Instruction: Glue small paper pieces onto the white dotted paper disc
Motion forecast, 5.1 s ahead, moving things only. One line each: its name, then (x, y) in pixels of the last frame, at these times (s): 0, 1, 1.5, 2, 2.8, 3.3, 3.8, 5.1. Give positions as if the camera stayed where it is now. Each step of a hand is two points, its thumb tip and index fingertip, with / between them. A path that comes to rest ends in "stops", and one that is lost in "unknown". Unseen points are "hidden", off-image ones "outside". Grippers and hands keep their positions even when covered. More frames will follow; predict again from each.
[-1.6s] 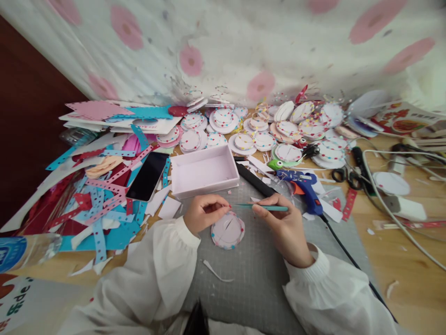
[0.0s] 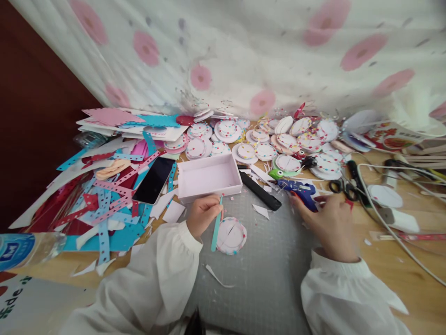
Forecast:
teal tweezers: (217, 226) (217, 235) (216, 236) (217, 235) (216, 230) (221, 224) (237, 227) (252, 211)
blue hot glue gun: (302, 192) (276, 195) (272, 197) (270, 198) (295, 190) (300, 191) stops
left hand: (223, 206)/(221, 222) (228, 216)/(221, 231) (229, 217)/(221, 232) (229, 218)/(222, 232) (223, 213)/(221, 224) (224, 206)/(222, 216) (227, 204)/(228, 216) (220, 220)/(220, 224)
right hand: (292, 201)/(312, 200) (272, 208)/(290, 203) (270, 209)/(286, 205) (270, 209)/(285, 204) (293, 198)/(301, 193) (230, 224)/(219, 222) (236, 222)/(227, 219) (245, 213)/(246, 211)

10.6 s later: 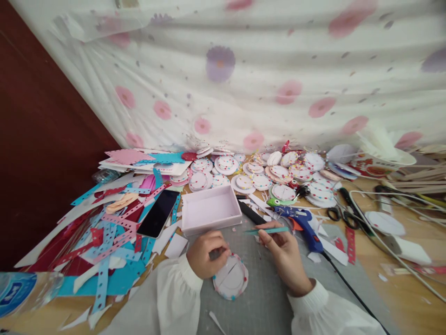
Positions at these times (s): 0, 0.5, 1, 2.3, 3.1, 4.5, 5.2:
teal tweezers: (269, 231) (274, 226) (270, 238) (262, 241) (263, 239) (260, 229) (242, 235)
left hand: (228, 250)/(228, 256) (221, 236)/(222, 218) (225, 248)/(228, 232) (226, 248)/(228, 231) (223, 249)/(226, 229) (221, 248)/(227, 230) (221, 248)/(228, 232)
right hand: (260, 230)/(258, 228) (267, 225)/(265, 223) (259, 237)/(261, 234) (253, 240)/(250, 235) (254, 238)/(251, 234) (248, 226)/(248, 224) (238, 230)/(231, 233)

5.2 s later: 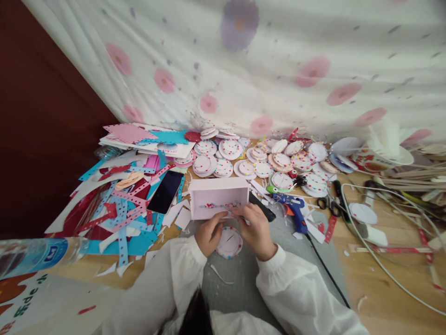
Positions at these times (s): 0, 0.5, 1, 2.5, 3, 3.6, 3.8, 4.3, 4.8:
teal tweezers: (242, 219) (239, 211) (239, 210) (259, 217) (257, 216) (253, 220) (252, 220) (258, 220) (260, 219)
left hand: (222, 226)/(228, 214) (223, 226)/(229, 214) (222, 226)/(229, 215) (221, 226)/(226, 208) (223, 226)/(221, 202) (223, 225)/(223, 216) (224, 224)/(223, 218) (224, 219)/(225, 216) (226, 217)/(228, 214)
right hand: (238, 214)/(233, 217) (233, 207)/(231, 209) (235, 209)/(231, 209) (252, 217)/(256, 217) (253, 216)/(256, 216) (248, 220)/(250, 221) (247, 220)/(249, 220) (253, 219)/(256, 219) (254, 218)/(257, 219)

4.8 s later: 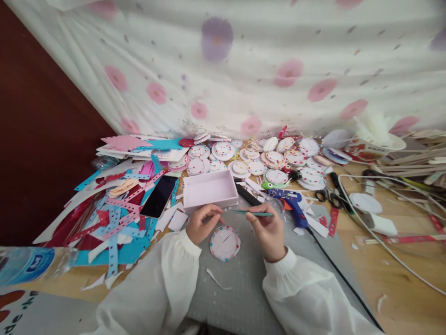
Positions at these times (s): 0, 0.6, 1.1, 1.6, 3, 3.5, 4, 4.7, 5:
teal tweezers: (254, 213) (250, 216) (250, 214) (251, 214) hidden (217, 228) (207, 234) stops
left hand: (220, 215)/(222, 213) (221, 215)/(220, 217) (220, 213)/(220, 216) (221, 215)/(222, 218) (223, 217)/(230, 222) (215, 212)/(219, 223) (216, 218)/(212, 232) stops
right hand: (247, 213)/(251, 213) (241, 215)/(246, 214) (242, 214)/(247, 214) (244, 212)/(249, 214) (246, 220)/(247, 223) (241, 230)/(228, 224) (285, 214)/(302, 212) (284, 213)/(297, 209) (286, 209)/(302, 206)

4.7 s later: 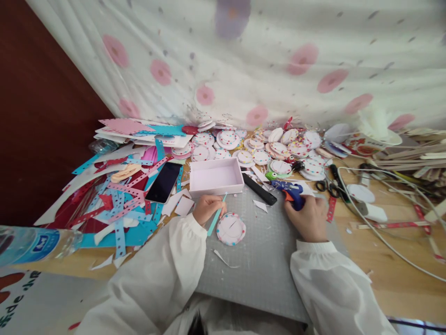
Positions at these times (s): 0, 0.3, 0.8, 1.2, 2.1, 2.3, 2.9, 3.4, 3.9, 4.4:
blue hot glue gun: (291, 191) (297, 189) (268, 191) (263, 193) (262, 193) (262, 193) (261, 194) (286, 188) (299, 197) (301, 201)
right hand: (286, 200)/(298, 196) (289, 196)/(304, 194) (264, 200)/(279, 196) (260, 205)/(273, 199) (260, 205)/(271, 200) (260, 204)/(271, 200) (261, 205)/(271, 200) (278, 199)/(296, 197) (292, 203)/(306, 199) (219, 226)/(214, 225)

